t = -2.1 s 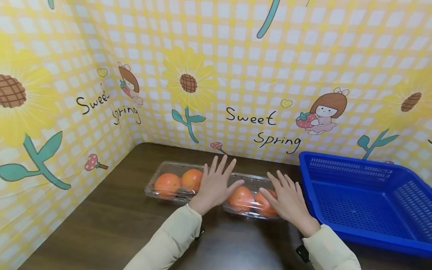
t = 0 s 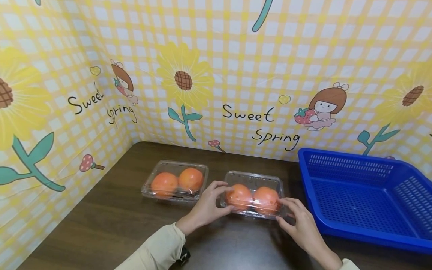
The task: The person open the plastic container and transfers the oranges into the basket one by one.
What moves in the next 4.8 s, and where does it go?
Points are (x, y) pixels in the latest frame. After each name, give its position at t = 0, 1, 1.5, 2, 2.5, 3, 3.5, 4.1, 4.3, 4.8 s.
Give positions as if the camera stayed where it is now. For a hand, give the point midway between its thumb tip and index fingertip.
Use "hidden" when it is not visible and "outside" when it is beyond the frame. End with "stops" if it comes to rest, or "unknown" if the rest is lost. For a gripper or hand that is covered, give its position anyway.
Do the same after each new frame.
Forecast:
right hand: (269, 208) (270, 210) (271, 211) (271, 211) (270, 212) (271, 211) (272, 211) (273, 212) (272, 211) (275, 215)

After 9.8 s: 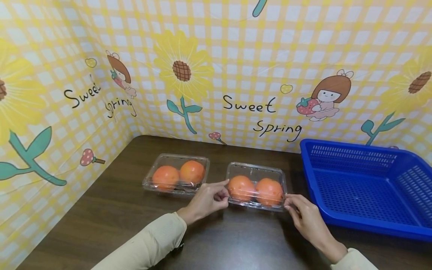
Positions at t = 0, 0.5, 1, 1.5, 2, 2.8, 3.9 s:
clear plastic clamshell container: (256, 187) (255, 187) (255, 187) (255, 185) (256, 184) (256, 181) (256, 175)
left hand: (220, 196) (218, 196) (218, 194) (219, 184) (222, 173) (225, 155) (226, 132)
right hand: (276, 204) (275, 205) (276, 204) (279, 195) (282, 181) (283, 161) (280, 140)

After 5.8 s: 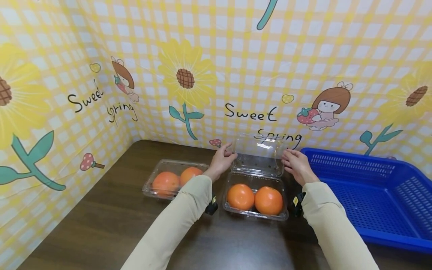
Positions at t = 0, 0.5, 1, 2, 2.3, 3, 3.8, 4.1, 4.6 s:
left hand: (227, 148) (226, 150) (224, 152) (224, 152) (226, 154) (226, 166) (227, 179) (227, 181) (224, 183)
right hand: (278, 150) (277, 151) (276, 152) (275, 152) (271, 157) (263, 168) (264, 176) (264, 178) (263, 185)

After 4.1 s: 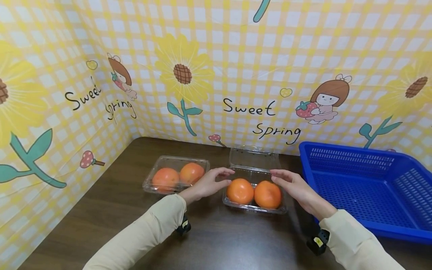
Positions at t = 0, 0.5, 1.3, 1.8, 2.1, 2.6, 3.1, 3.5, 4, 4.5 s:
right hand: (263, 173) (262, 180) (257, 184) (254, 186) stops

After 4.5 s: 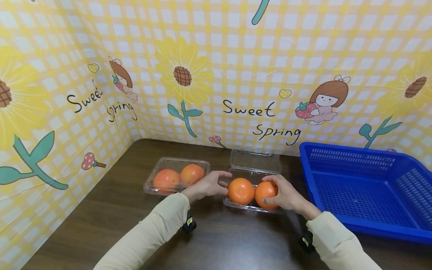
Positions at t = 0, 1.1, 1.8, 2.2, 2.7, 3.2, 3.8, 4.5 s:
orange: (268, 194) (270, 190) (273, 188) (278, 182) (293, 178) (308, 173) (330, 167) (341, 156)
right hand: (255, 189) (258, 183) (261, 181) (267, 175) (282, 169) (297, 164) (321, 157) (334, 146)

